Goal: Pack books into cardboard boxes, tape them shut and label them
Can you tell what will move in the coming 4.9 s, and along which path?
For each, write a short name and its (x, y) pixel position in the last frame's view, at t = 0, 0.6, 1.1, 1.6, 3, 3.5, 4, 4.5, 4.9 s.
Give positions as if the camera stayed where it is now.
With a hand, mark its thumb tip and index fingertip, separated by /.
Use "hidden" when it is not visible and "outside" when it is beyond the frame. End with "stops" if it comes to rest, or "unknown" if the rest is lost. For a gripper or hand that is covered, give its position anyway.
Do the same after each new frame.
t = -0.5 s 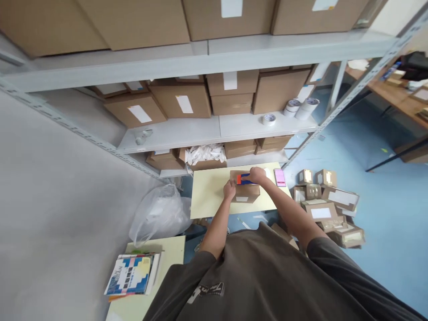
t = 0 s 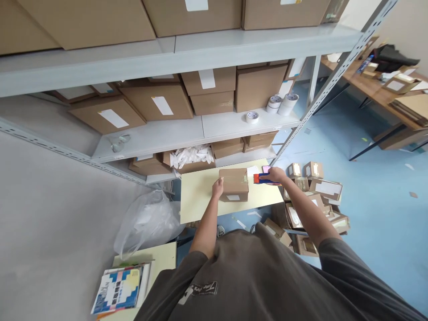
small brown cardboard box: (233, 185) (217, 188) (227, 192) (236, 190) (228, 189) (230, 187) (230, 187) (229, 186) (229, 182)
orange and blue tape dispenser: (263, 178) (215, 180) (219, 187) (274, 186) (229, 183) (260, 184) (259, 186) (259, 189) (259, 189)
left hand: (222, 177)/(224, 179) (195, 183)/(197, 182) (207, 185)/(212, 187) (218, 185)/(220, 186) (216, 182)/(216, 181) (221, 181)/(221, 181) (220, 182)/(220, 182) (220, 181)/(219, 181) (219, 178)/(219, 177)
right hand: (260, 178)/(269, 178) (211, 180)/(221, 179) (213, 189)/(222, 184) (268, 185)/(278, 184) (224, 185)/(233, 179) (257, 183)/(264, 179) (257, 189)/(260, 188) (241, 187)/(242, 180) (241, 181)/(243, 177)

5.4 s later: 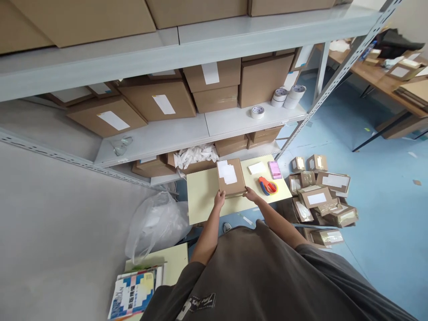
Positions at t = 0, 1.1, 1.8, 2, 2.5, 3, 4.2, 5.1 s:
white shipping label: hidden (255, 167) (255, 164) (255, 164) (243, 166) (229, 169) (218, 166) (241, 161)
left hand: (225, 190)/(225, 189) (252, 169)/(249, 168) (250, 165)/(251, 167) (250, 163)/(249, 167) (242, 161)/(236, 167) (226, 167)/(223, 169) (220, 173)/(220, 174) (245, 167)/(241, 168)
right hand: (243, 195)/(241, 188) (262, 176)/(259, 168) (264, 172)/(260, 165) (264, 166)/(262, 160) (255, 164)/(254, 165) (259, 161)/(256, 160) (233, 177)/(232, 178) (256, 169)/(255, 173)

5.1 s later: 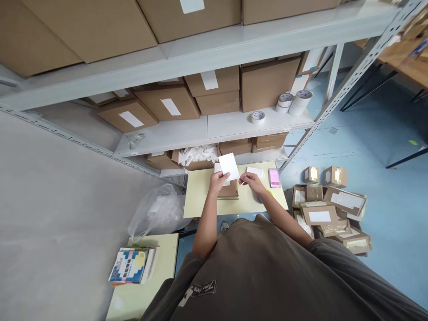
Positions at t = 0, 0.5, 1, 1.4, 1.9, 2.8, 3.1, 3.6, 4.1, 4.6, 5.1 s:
white shipping label: (229, 167) (240, 167) (253, 178) (254, 177) (255, 178) (254, 174) (246, 179) (184, 173) (163, 188) (196, 182) (225, 186)
white label backing paper: hidden hidden hidden hidden hidden (260, 169) (251, 176) (216, 174) (185, 155) hidden hidden
left hand: (230, 173)/(229, 174) (242, 173)/(239, 172) (256, 177)/(256, 177) (259, 177)/(257, 177) (259, 178)/(258, 177) (251, 176)/(250, 179) (248, 178)/(246, 182) (181, 171)/(183, 174) (162, 189)/(166, 191) (197, 190)/(195, 187) (220, 189)/(220, 192)
right hand: (240, 176)/(241, 180) (251, 177)/(251, 181) (257, 176)/(256, 180) (259, 176)/(256, 180) (259, 177)/(257, 181) (259, 177)/(260, 181) (250, 177)/(253, 181) (216, 173)/(221, 172) (182, 156)/(186, 155) (199, 185)/(199, 190) (223, 189)/(226, 190)

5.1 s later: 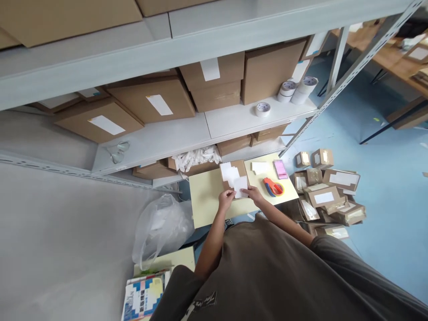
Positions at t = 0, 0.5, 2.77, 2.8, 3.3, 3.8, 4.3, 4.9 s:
small brown cardboard box: (234, 178) (234, 178) (221, 178) (222, 177) (288, 184) (322, 229) (281, 221) (281, 221)
left hand: (236, 191)/(235, 194) (238, 191)/(239, 193) (215, 196)/(211, 190) (217, 196)/(213, 189) (300, 207)/(295, 192) (365, 246)/(354, 232) (339, 218)/(331, 208) (253, 179)/(251, 171)
right hand: (240, 190)/(242, 191) (246, 189)/(247, 184) unknown

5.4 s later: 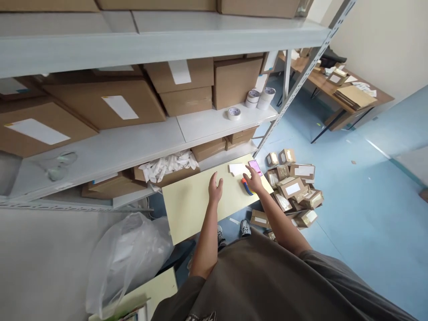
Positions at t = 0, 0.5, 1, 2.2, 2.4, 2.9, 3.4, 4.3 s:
orange and blue tape dispenser: (247, 185) (250, 184) (251, 181) (230, 167) (233, 162) (239, 151) (229, 129) (223, 122)
left hand: (222, 177)/(218, 171) (239, 182)/(235, 178) (239, 181)/(237, 178) (217, 162)/(215, 165) (215, 156)/(217, 158) (218, 146)/(217, 146) (212, 154)/(193, 148) (205, 164)/(194, 161)
right hand: (244, 174)/(244, 165) (247, 187)/(248, 185) (249, 185)/(249, 180) (232, 174)/(232, 168) (235, 168)/(236, 164) (240, 156)/(239, 153) (228, 137)/(229, 132) (220, 129)/(217, 121)

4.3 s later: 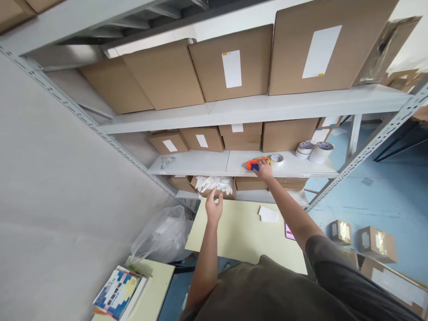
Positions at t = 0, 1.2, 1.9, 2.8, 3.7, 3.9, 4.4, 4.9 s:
blue, white and yellow book: (117, 292) (117, 292) (117, 292) (113, 308) (162, 235) (194, 215) (226, 203) (224, 195)
left hand: (221, 193)/(217, 186) (126, 304)/(122, 297) outside outside (156, 263)/(157, 250) (185, 238)/(184, 221) (213, 216)/(217, 200) (225, 212)/(227, 199)
right hand: (254, 169)/(256, 161) (157, 272)/(153, 266) (137, 289)/(132, 279) (132, 299)/(132, 285) (175, 240)/(177, 231) (206, 223)/(206, 215) (237, 220)/(238, 202) (225, 212)/(230, 199)

